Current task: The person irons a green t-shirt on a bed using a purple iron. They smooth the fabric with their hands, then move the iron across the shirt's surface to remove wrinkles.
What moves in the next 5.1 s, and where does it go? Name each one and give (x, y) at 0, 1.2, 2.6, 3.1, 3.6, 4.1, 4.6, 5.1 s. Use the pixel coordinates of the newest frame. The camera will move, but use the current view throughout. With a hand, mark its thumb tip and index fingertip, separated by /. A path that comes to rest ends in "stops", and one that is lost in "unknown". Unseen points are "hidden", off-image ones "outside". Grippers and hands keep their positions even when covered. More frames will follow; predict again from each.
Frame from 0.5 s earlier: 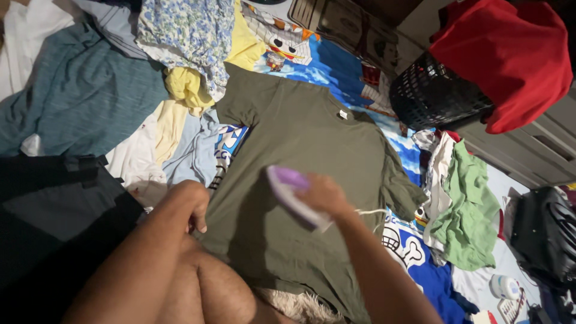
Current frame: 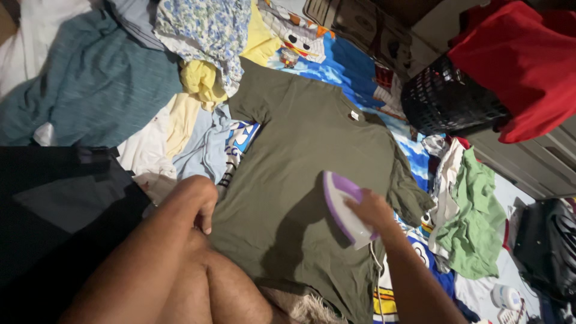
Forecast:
purple and white iron: (347, 210) (312, 181) (296, 228) (292, 174) (313, 215) (273, 178) (266, 214) (257, 237)
left hand: (207, 233)/(196, 234) (205, 232)/(185, 229) (222, 212)/(203, 212) (218, 210)/(197, 214) (220, 210)/(198, 214) (211, 219)/(197, 217) (202, 238)/(190, 232) (201, 236)/(189, 221)
right hand: (346, 201)/(359, 190) (308, 170)/(321, 162) (293, 224)/(308, 210) (285, 162)/(305, 162) (312, 202)/(329, 198) (267, 169)/(284, 165) (256, 202)/(271, 192) (249, 233)/(265, 216)

